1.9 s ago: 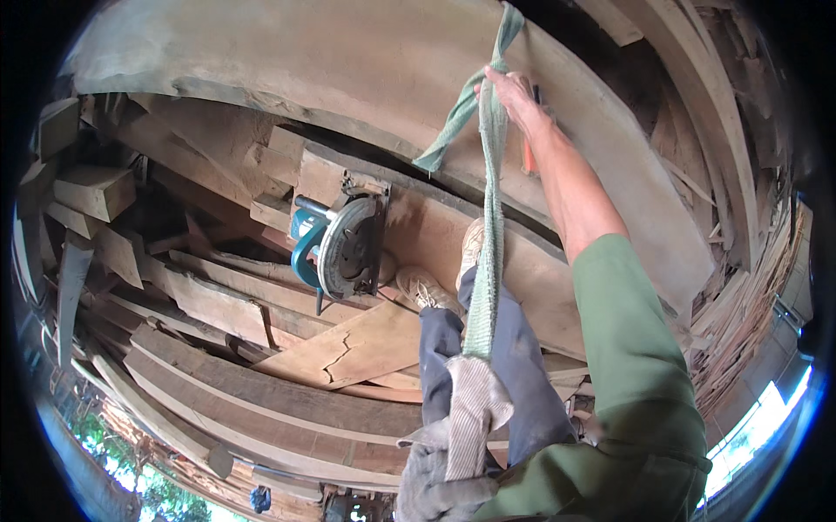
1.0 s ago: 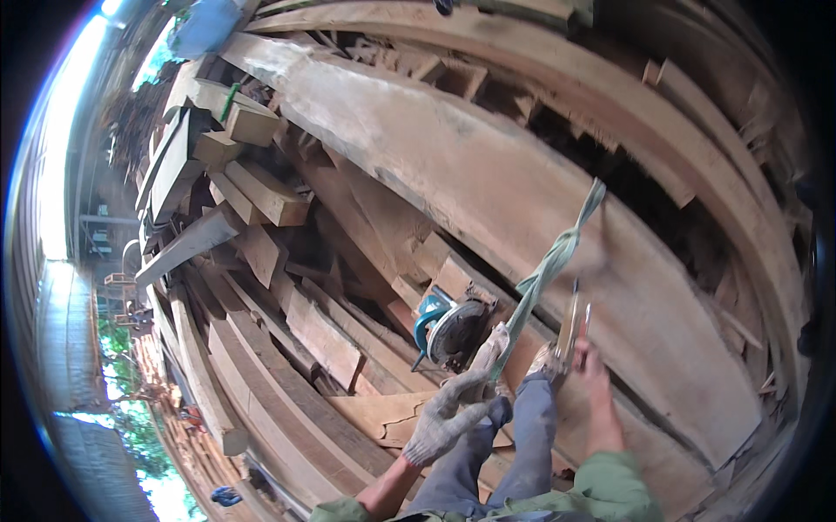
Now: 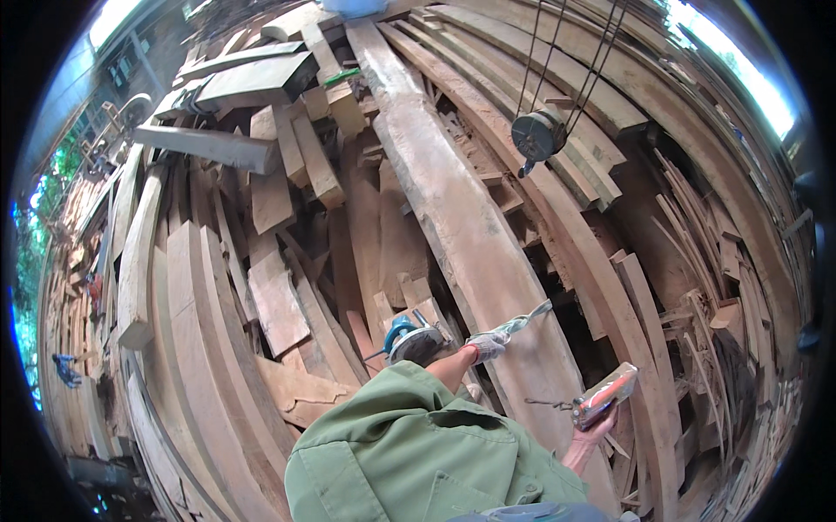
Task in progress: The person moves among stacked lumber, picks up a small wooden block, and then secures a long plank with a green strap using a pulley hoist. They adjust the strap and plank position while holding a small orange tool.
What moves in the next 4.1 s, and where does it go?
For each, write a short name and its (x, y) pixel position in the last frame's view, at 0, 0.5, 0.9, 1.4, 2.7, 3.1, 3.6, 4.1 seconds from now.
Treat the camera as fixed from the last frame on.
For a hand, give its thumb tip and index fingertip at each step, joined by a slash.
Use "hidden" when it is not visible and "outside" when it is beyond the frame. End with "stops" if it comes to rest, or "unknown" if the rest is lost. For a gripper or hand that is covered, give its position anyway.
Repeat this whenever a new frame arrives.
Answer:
orange plastic-wrapped hoist remote: (606, 395) (588, 403) (588, 415) (594, 402) (589, 392) (588, 399) (585, 419) (585, 421)
green lifting strap: (519, 322) (523, 323) (528, 330) (531, 331) (497, 345) (524, 322) (526, 318) (534, 323)
left hand: (502, 347)/(506, 345) (505, 340)/(509, 340) (511, 334)/(510, 340) (507, 336)/(506, 341) (515, 351)/(522, 342) (502, 344)/(504, 343) (515, 321)/(509, 327) (525, 320)/(516, 324)
right hand: (618, 402)/(610, 388) (597, 409)/(590, 397) (596, 419)/(590, 408) (588, 410)/(592, 402) (599, 397)/(588, 392) (585, 413)/(589, 401) (584, 432)/(588, 422) (583, 429)/(584, 420)

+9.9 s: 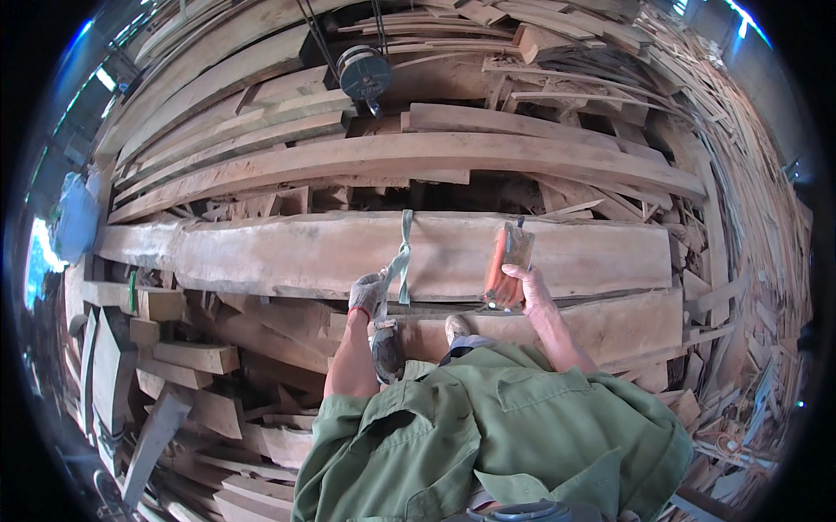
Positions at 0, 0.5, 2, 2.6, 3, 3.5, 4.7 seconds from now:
orange plastic-wrapped hoist remote: (508, 266) (508, 266) (508, 274) (506, 272) (510, 273) (512, 276) (519, 284)
left hand: (386, 278)/(385, 282) (384, 272)/(387, 284) (380, 279)/(380, 278) (383, 277)/(382, 279) (385, 272)/(385, 279) (384, 268)/(385, 279) (359, 244)/(348, 241)
right hand: (507, 269)/(501, 258) (511, 268)/(505, 264) (506, 278)/(501, 269) (505, 275)/(501, 264) (510, 275)/(504, 269) (514, 275)/(510, 268) (520, 285)/(519, 279)

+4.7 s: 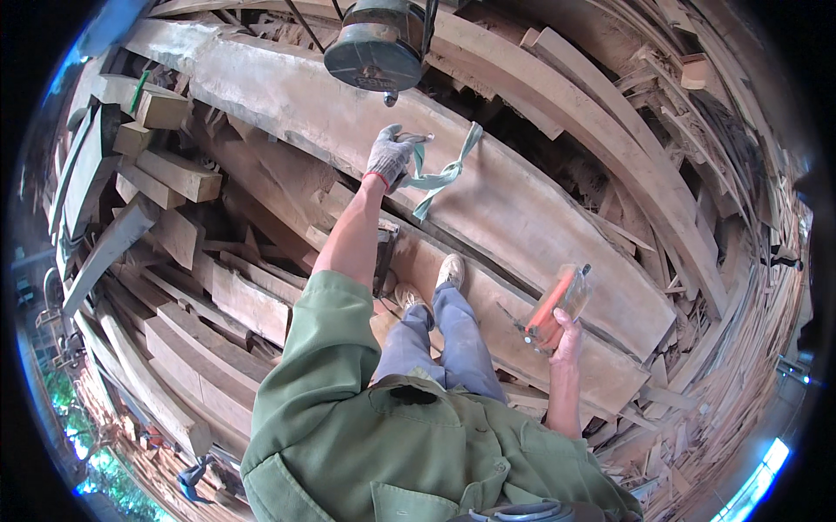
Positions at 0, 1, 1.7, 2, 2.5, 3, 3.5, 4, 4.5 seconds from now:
orange plastic-wrapped hoist remote: (556, 308) (543, 349) (552, 356) (553, 344) (562, 335) (540, 336) (483, 344) (472, 350) (465, 371)
green lifting strap: (444, 175) (447, 177) (427, 198) (419, 208) (421, 214) (431, 205) (432, 199) (428, 206) (424, 208)
hoist pulley block with hook: (376, 48) (420, 91) (467, 127) (462, 137) (428, 156) (427, 144) (395, 124) (383, 130) (423, 138)
left hand: (414, 145)/(401, 132) (441, 146)/(449, 142) (472, 177)/(469, 168) (469, 192)/(467, 184) (444, 212)/(442, 204) (434, 204)/(434, 196) (422, 204)/(409, 187) (430, 224)/(412, 204) (434, 229)/(429, 208)
right hand: (559, 313)/(559, 299) (557, 352)/(546, 339) (587, 347)/(574, 332) (587, 334)/(575, 322) (601, 315)/(584, 301) (553, 311)/(538, 295) (490, 332)/(469, 311) (457, 334)/(456, 317) (459, 357)/(457, 339)

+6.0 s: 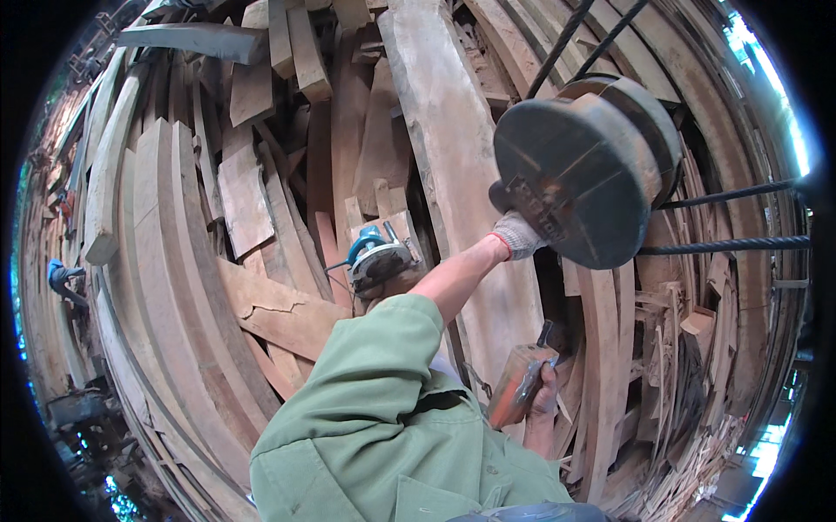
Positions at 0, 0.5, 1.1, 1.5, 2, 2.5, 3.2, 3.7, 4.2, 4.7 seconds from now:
orange plastic-wrapped hoist remote: (521, 385) (493, 383) (442, 386) (377, 419) (353, 420) (344, 418) (328, 412) (325, 423) (336, 434) (350, 443)
hoist pulley block with hook: (584, 172) (623, 215) stops
left hand: (545, 238)/(549, 222) (326, 338)/(316, 327) (307, 317)/(307, 313) (272, 327)/(272, 327) (288, 315)/(291, 311) (263, 334)/(264, 333) (271, 320)/(275, 316) (265, 313)/(266, 315) (309, 291)/(310, 288) (313, 305)/(316, 299)
right hand: (546, 366)/(530, 357) (513, 360)/(495, 353) (462, 370)/(450, 360) (407, 412)/(397, 401) (383, 411)/(375, 400) (373, 408)/(363, 398) (353, 401)/(348, 390) (356, 426)/(353, 410) (368, 444)/(366, 431) (381, 452)/(378, 440)

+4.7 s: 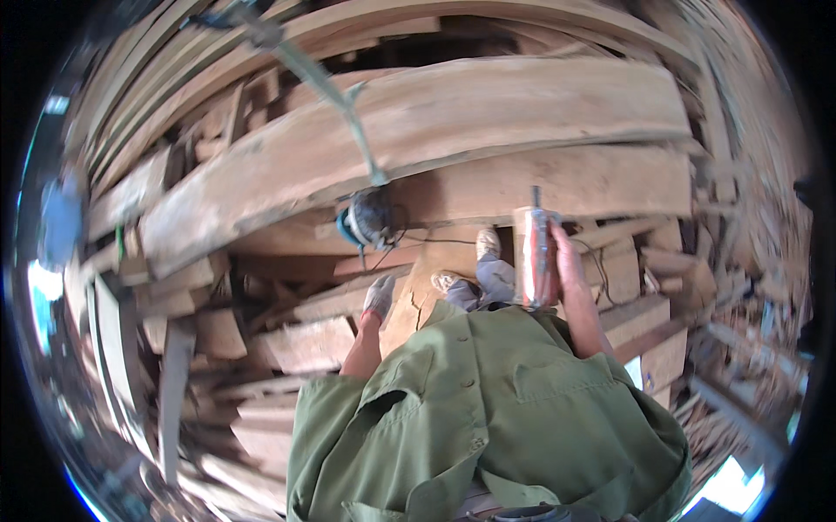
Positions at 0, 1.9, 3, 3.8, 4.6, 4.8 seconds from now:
orange plastic-wrapped hoist remote: (537, 257) (583, 247) (588, 216) (588, 217) (584, 199) (582, 197)
long wide wooden plank: (372, 130) (435, 144) (382, 119) stops
left hand: (392, 277)/(391, 275) (315, 82)/(298, 78) (383, 290)/(379, 292) (398, 294)/(392, 292) (411, 292)/(402, 291) unknown
right hand: (553, 220)/(537, 221) (605, 235)/(591, 224) (598, 226)/(596, 208) (598, 221)/(588, 206) (598, 201)/(587, 191) (595, 198)/(584, 187)

